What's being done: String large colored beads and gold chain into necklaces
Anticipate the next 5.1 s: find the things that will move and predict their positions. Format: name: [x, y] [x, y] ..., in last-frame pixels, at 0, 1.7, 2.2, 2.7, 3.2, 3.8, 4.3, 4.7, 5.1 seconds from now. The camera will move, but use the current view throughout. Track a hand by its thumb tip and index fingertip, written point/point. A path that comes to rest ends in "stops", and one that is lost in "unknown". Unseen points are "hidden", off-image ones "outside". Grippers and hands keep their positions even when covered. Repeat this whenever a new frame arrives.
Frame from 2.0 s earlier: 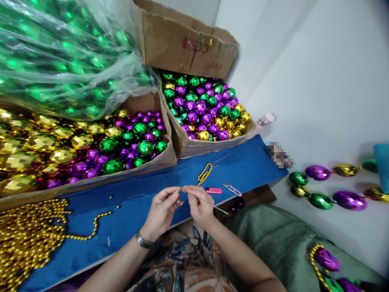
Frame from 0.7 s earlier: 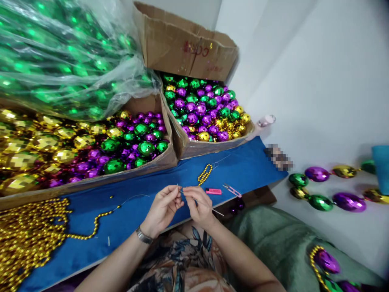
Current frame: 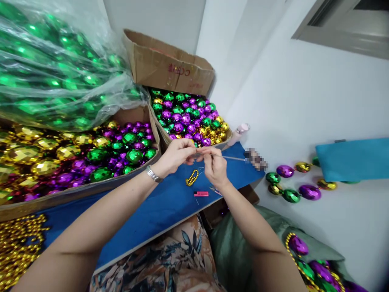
long needle with thread: [234, 158] hidden [177, 144] [169, 166] [178, 159] [157, 170] [158, 173] [159, 179] [164, 181]
purple faceted bead: hidden hidden hidden hidden [178, 129] [131, 155] [136, 162] [143, 170] [152, 177]
left hand: [198, 150]/[196, 152] [172, 173]/[171, 177] [145, 185]/[148, 190] [169, 133]/[169, 131] [178, 133]/[179, 127] [125, 148]/[133, 146] [141, 163]/[137, 151] [148, 175]/[143, 159] [152, 183]/[153, 167]
right hand: [206, 155]/[203, 154] outside [185, 148]/[182, 152] [179, 177]/[175, 181] [187, 173]/[182, 175] [174, 177]/[169, 176] [170, 179]/[164, 179] [167, 180]/[162, 182] [165, 184]/[161, 187]

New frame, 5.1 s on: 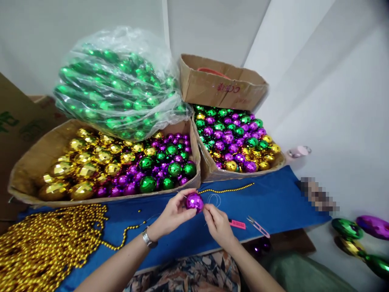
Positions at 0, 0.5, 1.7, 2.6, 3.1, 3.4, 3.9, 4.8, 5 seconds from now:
long needle with thread: [204, 207] [193, 207] [174, 212] [194, 206] [208, 206] [210, 206] [210, 209] [201, 204] [196, 207]
purple faceted bead: [194, 202] [202, 214] [185, 219] [199, 220] [215, 223] stops
small gold spacer bead: [139, 211] [139, 211] [166, 208] hidden hidden hidden hidden hidden hidden
left hand: [195, 212]/[196, 191] [176, 219]/[178, 214] [164, 208]/[166, 203] [189, 204]/[188, 203] [234, 171]/[235, 170] [242, 165]/[238, 158] [241, 170]/[238, 163] [187, 181]/[187, 172] [187, 184]/[184, 176]
right hand: [205, 211]/[200, 213] [213, 222]/[209, 225] [199, 227]/[194, 228] [202, 218]/[199, 209] [215, 213]/[206, 211] [218, 215]/[209, 213] [217, 217]/[208, 214] [216, 221]/[208, 216] [212, 225]/[204, 220]

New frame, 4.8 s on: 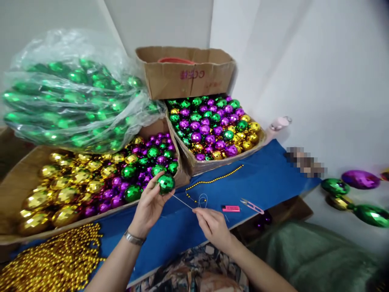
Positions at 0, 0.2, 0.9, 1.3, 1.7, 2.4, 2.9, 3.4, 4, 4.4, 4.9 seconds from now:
long needle with thread: [183, 202] [179, 205] [186, 206] [188, 210] [177, 203] [160, 219] [160, 220] [160, 218] [162, 219] [188, 222] [196, 201]
green faceted bead: [166, 183] [165, 185] [172, 195] [176, 203] [190, 210] [176, 223] [175, 224] [175, 223] [177, 223] [181, 220] [189, 213]
small gold spacer bead: hidden hidden hidden hidden hidden [130, 221] [150, 218] [150, 218] [153, 219] hidden hidden
left hand: [160, 184]/[161, 174] [161, 186]/[158, 179] [176, 204]/[165, 185] [178, 216]/[168, 195] [143, 220]/[144, 215] [128, 222]/[131, 219] [148, 219]/[150, 214] [151, 221]/[150, 217] [155, 221]/[154, 217] [167, 218]/[167, 217] [192, 192]/[195, 194]
right hand: [200, 215]/[192, 212] [197, 219]/[189, 216] [197, 218]/[190, 214] [198, 217]/[191, 214] [199, 221]/[193, 218] [187, 230]/[182, 230] [187, 229]/[184, 230] [189, 228]/[185, 227] [192, 227]/[187, 225] [190, 225]/[187, 221] [192, 209]/[188, 212]

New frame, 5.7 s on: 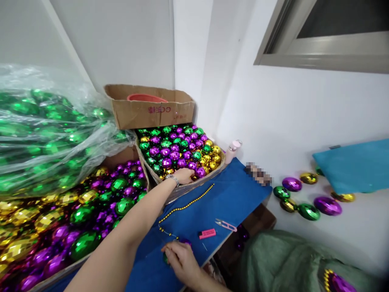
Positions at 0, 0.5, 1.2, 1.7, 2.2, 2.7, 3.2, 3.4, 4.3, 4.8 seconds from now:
long needle with thread: [166, 233] [165, 232] [139, 274] [143, 273] [143, 277] [142, 279] [117, 284] [114, 286] [113, 284] [143, 277]
gold faceted bead: hidden [125, 220] [109, 271] [127, 274] [126, 278] [127, 280] [147, 277] [145, 278] [140, 280] [140, 278]
small gold spacer bead: hidden hidden hidden hidden hidden hidden hidden hidden [93, 289] [112, 284]
left hand: [194, 181]/[194, 176] [124, 226]/[128, 205] [92, 267]/[107, 258] [116, 280]/[118, 258] [113, 287]/[115, 264] [114, 291]/[116, 267] outside outside [89, 290]/[97, 282] [107, 287]/[110, 284]
right hand: [167, 251]/[161, 255] [169, 251]/[162, 248] [162, 278]/[155, 277] [156, 275]/[149, 279] [155, 278]/[150, 281] [153, 280]/[148, 283] [152, 281]/[148, 286] [148, 283]/[147, 288] [148, 283]/[150, 289] [149, 279]/[148, 279]

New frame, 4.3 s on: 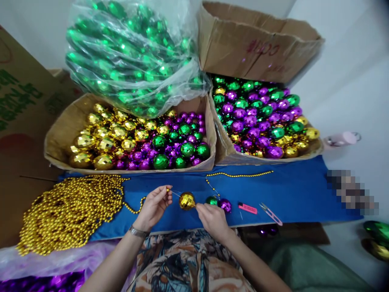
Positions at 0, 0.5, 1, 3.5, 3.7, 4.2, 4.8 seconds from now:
long needle with thread: [176, 194] [193, 202] [189, 197] [224, 184] [219, 196] [201, 200] [179, 205]
gold faceted bead: [187, 201] [185, 199] [195, 198] [182, 196] stops
small gold spacer bead: [168, 190] [178, 194] hidden hidden hidden hidden hidden
left hand: [167, 189]/[170, 187] [176, 194]/[176, 193] [182, 194]/[184, 192] unknown
right hand: [200, 209]/[198, 212] [198, 206]/[195, 205] [197, 200]/[191, 199] [232, 204]/[224, 198] [232, 215]/[225, 207] unknown

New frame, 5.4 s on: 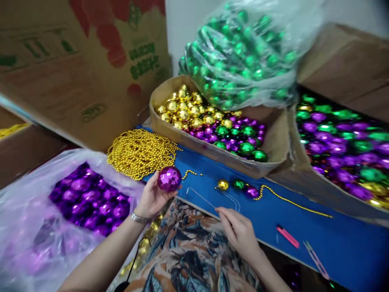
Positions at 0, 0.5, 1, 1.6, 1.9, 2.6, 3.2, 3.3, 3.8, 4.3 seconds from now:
long needle with thread: [204, 199] [216, 196] [221, 201] [223, 205] [223, 205] [223, 205] [227, 208] [229, 208] [222, 181] [219, 180]
extra-large purple faceted bead: [170, 179] [194, 183] [205, 188] [212, 193] [211, 193] [213, 194] [218, 199] [219, 199] [231, 198] [228, 196]
left hand: [159, 172]/[171, 172] [188, 179]/[193, 170] [207, 198]/[204, 174] [215, 209]/[210, 179] [215, 208]/[209, 180] [212, 197]/[210, 178] [217, 204]/[216, 183] [214, 200]/[214, 182] [202, 171]/[203, 169] [190, 151]/[192, 151]
right hand: [223, 217]/[216, 211] [234, 215]/[226, 208] [234, 210]/[228, 205] [229, 211]/[222, 209] [229, 211]/[222, 208] [231, 212]/[225, 208] [233, 213]/[225, 211] [233, 212]/[226, 211] [243, 213]/[237, 214] [241, 210]/[234, 209]

